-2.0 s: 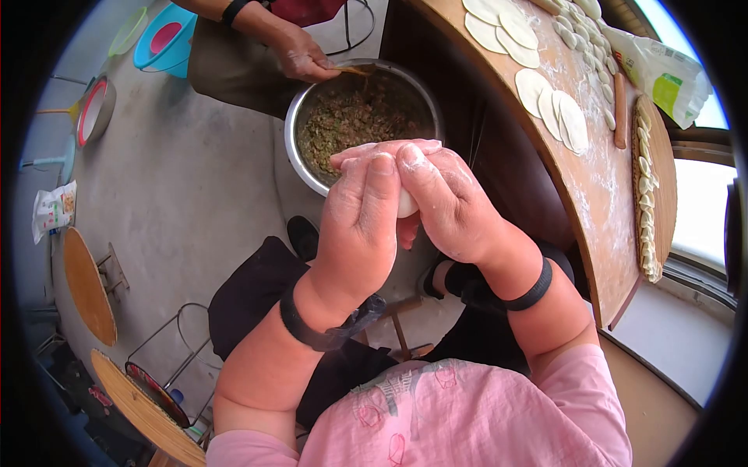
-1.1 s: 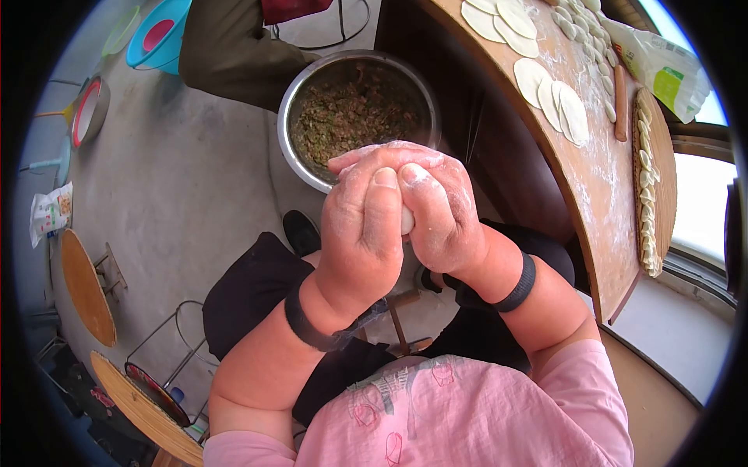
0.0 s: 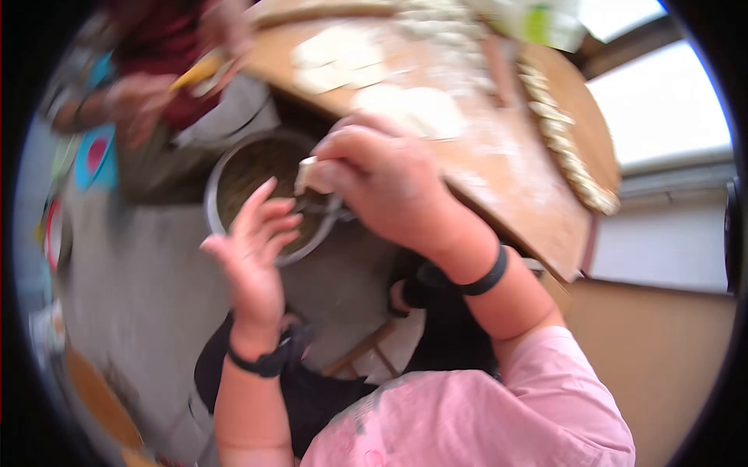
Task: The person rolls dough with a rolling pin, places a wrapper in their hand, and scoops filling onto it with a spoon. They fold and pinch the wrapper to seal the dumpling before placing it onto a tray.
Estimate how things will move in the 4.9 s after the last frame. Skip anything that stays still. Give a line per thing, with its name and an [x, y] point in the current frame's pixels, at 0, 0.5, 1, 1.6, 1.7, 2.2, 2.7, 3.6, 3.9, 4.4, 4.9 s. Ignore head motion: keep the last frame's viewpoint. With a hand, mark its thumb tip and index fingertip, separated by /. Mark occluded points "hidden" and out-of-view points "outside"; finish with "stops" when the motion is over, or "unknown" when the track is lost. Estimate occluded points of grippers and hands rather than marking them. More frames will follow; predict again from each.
white dumpling: [311, 175] [593, 142] [569, 131] [564, 122] [564, 122] [564, 122] hidden hidden hidden hidden hidden
round dumpling wrapper: [436, 113] [436, 113] [436, 113] [436, 113] [436, 113] [422, 109] [282, 213] [230, 234] [228, 234] [244, 230] [210, 235]
metal spoon: [331, 211] [331, 211] [331, 211] [331, 211] [331, 211] [331, 211] [331, 211] [310, 226] [308, 232] [272, 205] [265, 215]
left hand: [200, 234]/[269, 186] [282, 202]/[342, 200] [307, 182]/[355, 192] [307, 186]/[351, 192] [309, 186]/[354, 193] [279, 202]/[342, 202] [233, 201]/[279, 179] [200, 229]/[220, 212] [198, 232]/[217, 213] [196, 235]/[234, 204] [168, 250]/[199, 215]
right hand: [321, 167]/[328, 163] [603, 139]/[600, 139] [577, 128]/[573, 130] [580, 115]/[579, 117] [550, 101]/[546, 100] [431, 109]/[429, 112] [309, 181]/[310, 172] [334, 225]/[322, 221] [330, 222]/[317, 222] [304, 207]/[287, 199] [312, 224]/[280, 216]

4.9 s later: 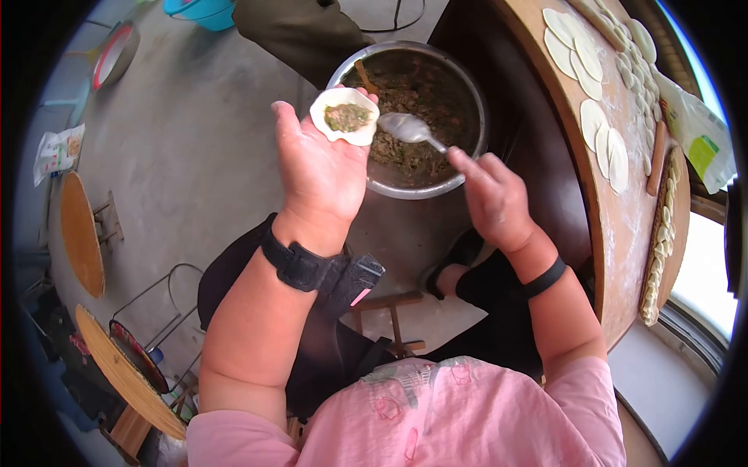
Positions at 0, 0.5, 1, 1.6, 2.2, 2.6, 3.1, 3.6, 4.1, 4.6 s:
round dumpling wrapper: [345, 117] [352, 121] [337, 118] [331, 119] [367, 125] [350, 113] [429, 157] [434, 186] [447, 193] [450, 195]
metal spoon: [425, 137] [447, 168] [419, 171] [406, 178] [394, 133] [442, 139] hidden hidden hidden hidden
left hand: [276, 104]/[347, 85] [286, 99]/[355, 88] [273, 100]/[338, 88] [267, 104]/[330, 90] [290, 104]/[370, 95] [268, 96]/[348, 77] [346, 98]/[448, 120] [381, 105]/[480, 151] [491, 263]/[473, 145] [507, 234]/[483, 150]
right hand: [471, 180]/[450, 151] [479, 185]/[466, 176] [456, 184]/[440, 178] [434, 185]/[420, 172] [443, 179]/[418, 151] [472, 166]/[458, 142] [454, 176]/[451, 162] [459, 187]/[456, 171] [483, 182]/[493, 187] [470, 196]/[492, 182]

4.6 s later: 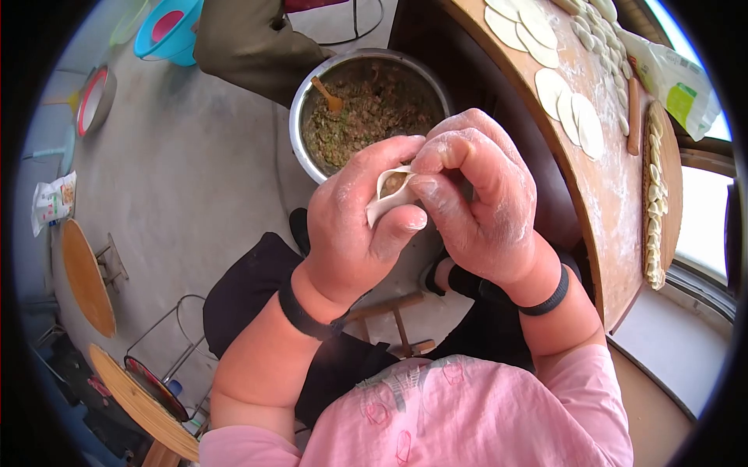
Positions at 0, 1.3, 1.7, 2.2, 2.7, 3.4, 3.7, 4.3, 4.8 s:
round dumpling wrapper: [394, 190] [402, 181] [399, 186] [411, 178] [414, 214] [406, 178] [397, 176] [411, 182] [409, 182]
left hand: [434, 217]/[412, 141] [404, 186]/[401, 120] [413, 190]/[396, 106] [387, 160]/[419, 131] [404, 185]/[427, 159] [270, 154]/[397, 108] [280, 150]/[400, 107] [288, 134]/[435, 132] [290, 132]/[428, 130]
right hand: [405, 187]/[420, 169] [413, 175]/[410, 158] [409, 174]/[408, 166] [414, 147]/[386, 186] [397, 174]/[384, 176] [416, 211]/[386, 135] [412, 177]/[399, 150] [409, 214]/[389, 160] [421, 210]/[392, 162]

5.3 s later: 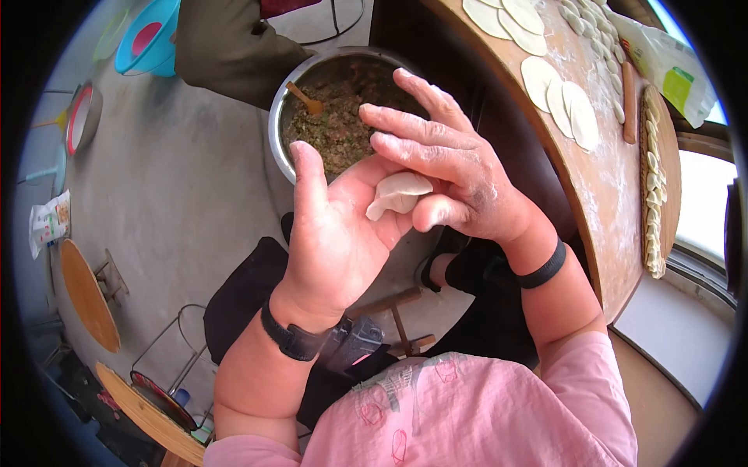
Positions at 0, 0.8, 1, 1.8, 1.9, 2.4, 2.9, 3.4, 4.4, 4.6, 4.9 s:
round dumpling wrapper: [399, 194] [572, 139] [696, 245] [662, 213] [662, 213] [659, 214] [672, 207] [672, 207] hidden hidden hidden
round dumpling wrapper: [582, 116] [582, 116] [582, 116] [582, 116] [582, 116] [582, 116] [582, 116] [575, 104] [306, 154] stops
metal spoon: [389, 154] [389, 154] [389, 154] [389, 154] [389, 154] [389, 154] [389, 154] [389, 154] [394, 150] [389, 143] [405, 129]
left hand: [283, 140]/[422, 139] [361, 120]/[476, 128] [369, 123]/[477, 138] [440, 110]/[500, 139] [442, 109]/[500, 138] [442, 111]/[499, 142] [415, 110]/[482, 139] [411, 116]/[487, 146] [274, 143]/[298, 126] stops
right hand: [400, 208]/[375, 164] [558, 157]/[548, 103] [685, 242]/[688, 209] [666, 206]/[665, 204] [666, 206]/[663, 205] [665, 205]/[658, 206] [677, 191]/[674, 189] [585, 124]/[581, 122] [412, 169]/[412, 163] [408, 166]/[397, 154] [427, 140]/[418, 130]

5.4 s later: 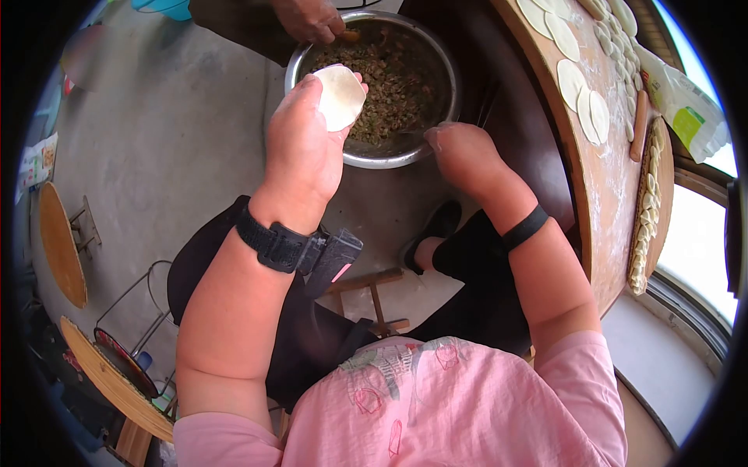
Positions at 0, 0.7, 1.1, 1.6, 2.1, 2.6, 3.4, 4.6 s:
round dumpling wrapper: [338, 97] [329, 95] [326, 98] [356, 87] [335, 81] [343, 83] [369, 81] [411, 131]
metal spoon: [415, 132] [390, 136] [405, 110] [384, 87] [389, 81] [412, 81] [494, 114] [494, 114]
left hand: [311, 76]/[336, 70] [301, 73]/[328, 68] [298, 77]/[329, 68] [275, 67]/[359, 53] [257, 69]/[336, 50] [308, 68]/[339, 54] [293, 49]/[380, 36] [466, 154]/[444, 89]
right hand: [441, 146]/[436, 149] [422, 141]/[409, 137] [437, 121]/[416, 116] [429, 122]/[402, 97] [439, 113]/[406, 86] [462, 112]/[434, 89] [410, 126]/[422, 94] [444, 110]/[453, 103]

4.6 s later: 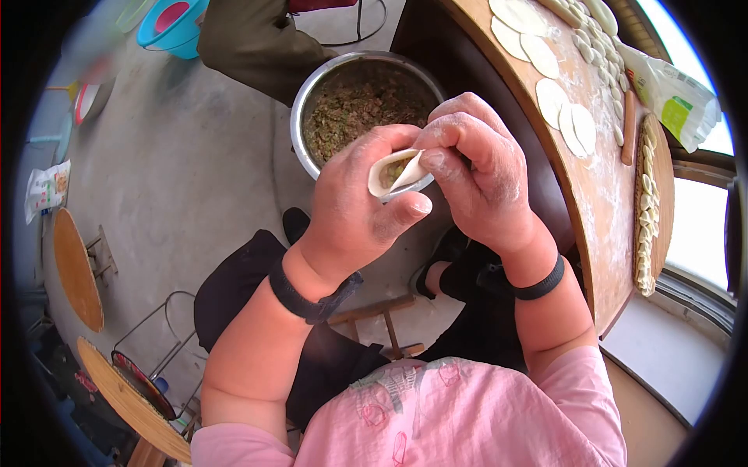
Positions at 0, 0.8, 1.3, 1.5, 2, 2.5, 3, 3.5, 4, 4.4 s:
round dumpling wrapper: [399, 174] [414, 151] [413, 176] [412, 185] [416, 195] [395, 159] [417, 154] [425, 163] [429, 161] [463, 165]
left hand: [433, 197]/[420, 136] [384, 132]/[420, 120] [389, 129]/[432, 134] [399, 150]/[416, 145] [410, 156]/[428, 153] [272, 122]/[406, 101] [294, 110]/[435, 120] [306, 109]/[442, 128] [326, 116]/[449, 122] [341, 100]/[445, 106]
right hand: [420, 156]/[425, 150] [416, 147]/[389, 164] [405, 143]/[379, 169] [402, 156]/[378, 169] [420, 152]/[378, 161] [410, 169]/[414, 110] [413, 160]/[417, 132] [417, 214]/[408, 106] [432, 177]/[423, 125] [451, 187]/[456, 135]

